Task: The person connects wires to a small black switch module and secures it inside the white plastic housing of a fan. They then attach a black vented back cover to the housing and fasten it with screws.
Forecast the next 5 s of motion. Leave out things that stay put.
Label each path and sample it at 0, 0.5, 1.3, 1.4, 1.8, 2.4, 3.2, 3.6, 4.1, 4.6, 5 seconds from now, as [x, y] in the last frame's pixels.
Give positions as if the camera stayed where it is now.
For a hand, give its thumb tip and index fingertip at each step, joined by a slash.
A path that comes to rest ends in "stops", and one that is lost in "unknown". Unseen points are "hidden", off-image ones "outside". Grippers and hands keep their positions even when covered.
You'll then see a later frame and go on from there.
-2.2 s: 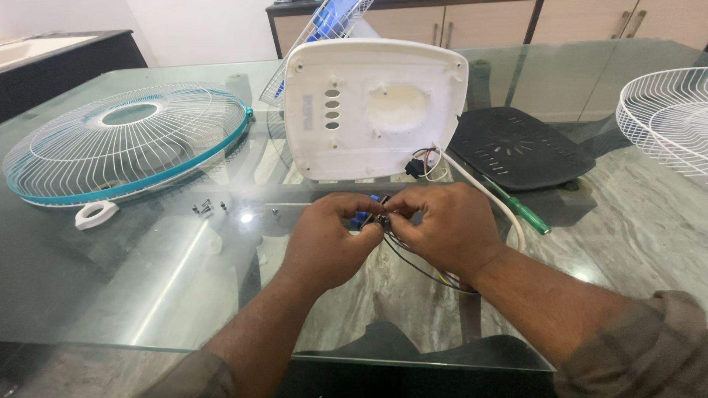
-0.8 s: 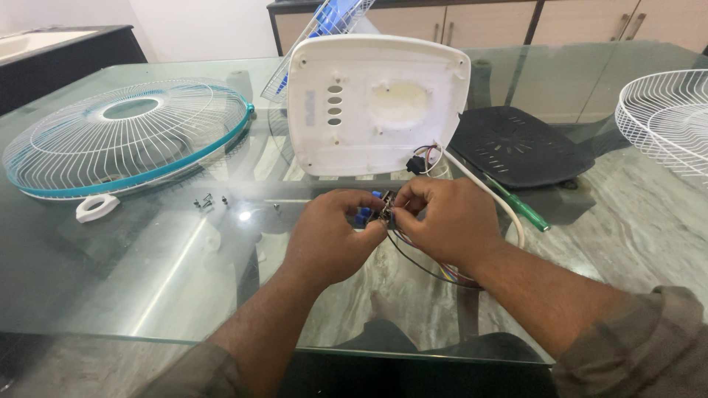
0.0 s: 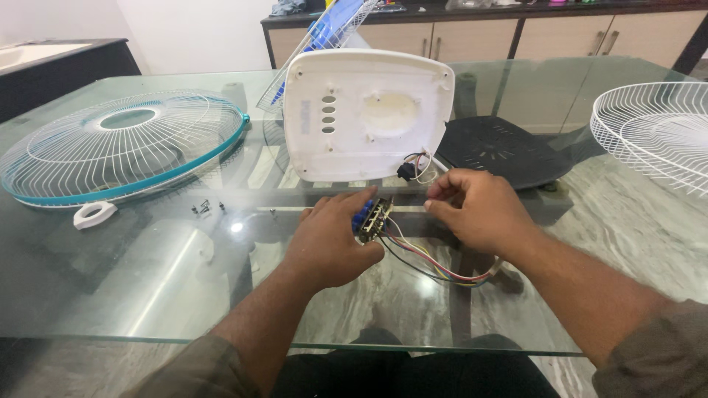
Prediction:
black switch module with blue buttons: [373, 219] [338, 200] [331, 199] [335, 199] [337, 200] [314, 195] [329, 201] [322, 199] stops
white cable with colored wires: [490, 271] [465, 255] [472, 247] [472, 247] [465, 250] [458, 227] [431, 206] [423, 200] [430, 222] [443, 230] [442, 224]
small black capacitor: [406, 171] [406, 171] [406, 171] [406, 171] [393, 173] [407, 123] [392, 124] [406, 120] [383, 119] [387, 110] [390, 112]
left hand: [374, 250]/[370, 187] [350, 223]/[339, 175] [350, 225]/[345, 186] [353, 224]/[347, 190] [352, 224]/[348, 184] [330, 205]/[319, 179] [345, 207]/[336, 188] [340, 205]/[331, 189] stops
right hand: [433, 208]/[435, 201] [452, 195]/[463, 180] [433, 205]/[433, 168] [419, 206]/[412, 160] [410, 200]/[408, 170] [420, 132]/[431, 131] [411, 118]/[429, 123] [424, 117]/[432, 118] [404, 137]/[405, 134] [405, 173]/[405, 132] [399, 161]/[400, 131]

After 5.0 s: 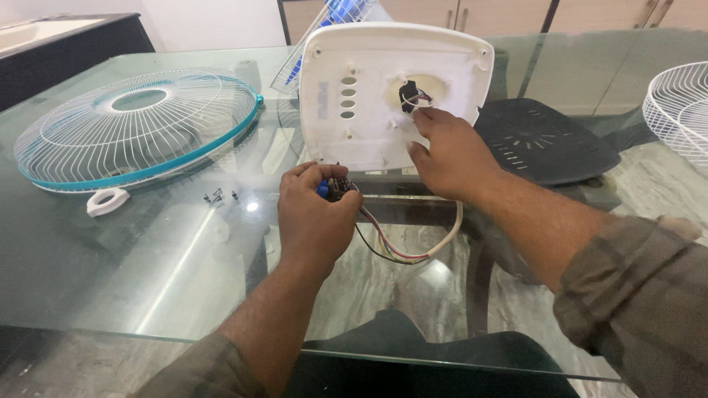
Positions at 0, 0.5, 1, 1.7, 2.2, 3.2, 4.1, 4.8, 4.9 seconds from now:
black switch module with blue buttons: [335, 188] [334, 187] [333, 188] [335, 182] [332, 178] [325, 136] [341, 150] [345, 105] [349, 104]
white cable with colored wires: [459, 216] [444, 203] [452, 198] [444, 163] [454, 131] [434, 126] [457, 119] [452, 119] [451, 119]
left hand: [352, 195]/[343, 177] [353, 197]/[343, 176] [352, 197]/[342, 176] [352, 197]/[344, 164] [350, 195]/[340, 160] [331, 159]/[331, 139] [345, 161]/[329, 152] [342, 128]/[335, 103] [343, 121]/[338, 95]
right hand: [415, 148]/[417, 116] [422, 131]/[407, 79] [426, 146]/[439, 154] [428, 148]/[414, 79] [451, 142]/[476, 136] [409, 171]/[446, 135] [429, 153]/[451, 130] [420, 161]/[443, 132] [417, 161]/[441, 133]

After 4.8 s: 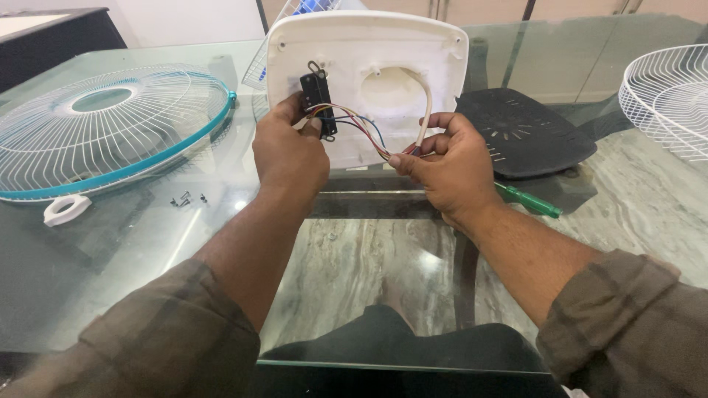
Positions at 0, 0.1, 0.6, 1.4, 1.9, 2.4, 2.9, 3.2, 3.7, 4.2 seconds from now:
white cable with colored wires: [427, 113] [426, 113] [425, 110] [425, 110] [425, 111] [424, 111] [420, 115] [420, 114] [418, 113] [410, 118]
left hand: [315, 126]/[307, 100] [316, 119]/[310, 92] [310, 116]/[304, 98] [312, 123]/[269, 96] [321, 126]/[272, 103] [321, 133]/[282, 117] [316, 135]/[292, 130] [319, 133]/[294, 126] [300, 149]/[262, 122] [175, 205]/[153, 194]
right hand: [396, 157]/[419, 126] [393, 158]/[417, 128] [392, 159]/[416, 131] [385, 165]/[456, 90] [382, 166]/[446, 100] [392, 161]/[437, 114] [392, 160]/[434, 115] [390, 165]/[430, 123] [401, 148]/[437, 118] [358, 205]/[371, 202]

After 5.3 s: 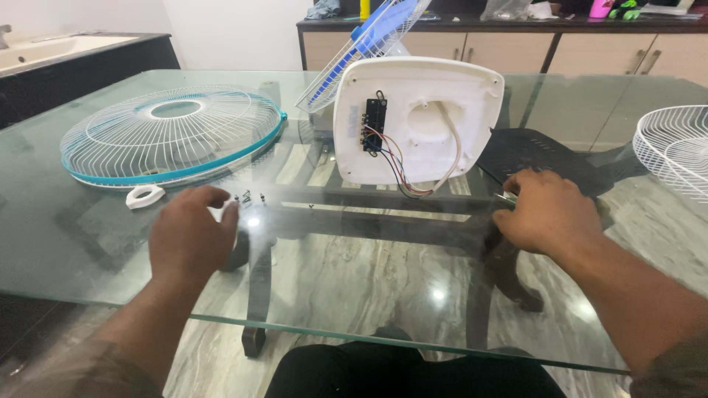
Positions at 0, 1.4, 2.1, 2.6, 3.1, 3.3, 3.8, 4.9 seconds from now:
green screwdriver: [510, 199] [444, 220] [419, 214] [420, 209] [421, 206] [422, 205] [421, 207] [430, 203]
small metal screw: [311, 207] [373, 178] [370, 188] [373, 184] [376, 182] [376, 182] [377, 184] hidden
left hand: [231, 208]/[224, 203] [376, 179]/[385, 171] [364, 175]/[378, 178] [371, 177]/[385, 181] [373, 177]/[384, 182] [374, 177]/[384, 183] [376, 178]/[386, 185] [394, 193]/[395, 192]
right hand: [500, 218]/[515, 187] [447, 231]/[446, 218] [421, 221]/[413, 213] [420, 216]/[415, 209] [424, 210]/[417, 204] [425, 211]/[417, 204] [424, 210]/[417, 205] [429, 203]/[422, 201]

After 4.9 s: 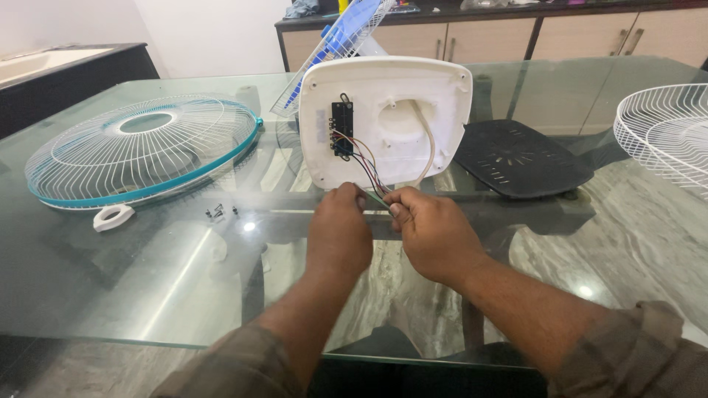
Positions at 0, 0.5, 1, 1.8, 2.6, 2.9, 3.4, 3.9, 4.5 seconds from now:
green screwdriver: [388, 207] [432, 180] [413, 183] [388, 211] [387, 208] [382, 208] [378, 221] [370, 209] [366, 207]
small metal screw: hidden hidden hidden [343, 192] [345, 188] [343, 187] [349, 176] [348, 162] [346, 160]
left hand: [359, 197]/[360, 195] [368, 208]/[367, 202] [386, 222]/[380, 221] [340, 193]/[343, 181] [341, 193]/[351, 187] [340, 189]/[350, 184] [343, 172]/[352, 178] [346, 159]/[350, 168] [349, 160]/[354, 163]
right hand: [391, 205]/[386, 203] [438, 174]/[424, 176] [420, 185]/[411, 183] [385, 219]/[383, 206] [387, 212]/[384, 206] [383, 216]/[378, 207] [370, 218]/[369, 212] [360, 198]/[361, 195] [355, 197]/[357, 195]

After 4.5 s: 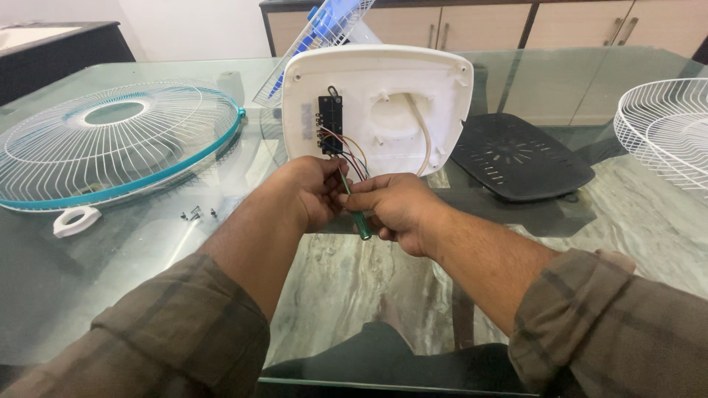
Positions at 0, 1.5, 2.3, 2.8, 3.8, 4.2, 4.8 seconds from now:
green screwdriver: [355, 210] [362, 207] [363, 203] [365, 204] [366, 218] [367, 218] [384, 209]
small metal screw: [334, 158] hidden [331, 156] [331, 163] [332, 179] [332, 180] hidden
left hand: [337, 159]/[343, 162] [329, 160]/[337, 165] [326, 159]/[337, 165] [333, 155]/[342, 163] [324, 168]/[336, 172] stops
right hand: [344, 201]/[346, 198] [352, 191]/[347, 196] [354, 188]/[350, 193] [356, 188]/[353, 193] [353, 203]/[352, 199] [353, 204]/[351, 200] [378, 190]/[377, 193]

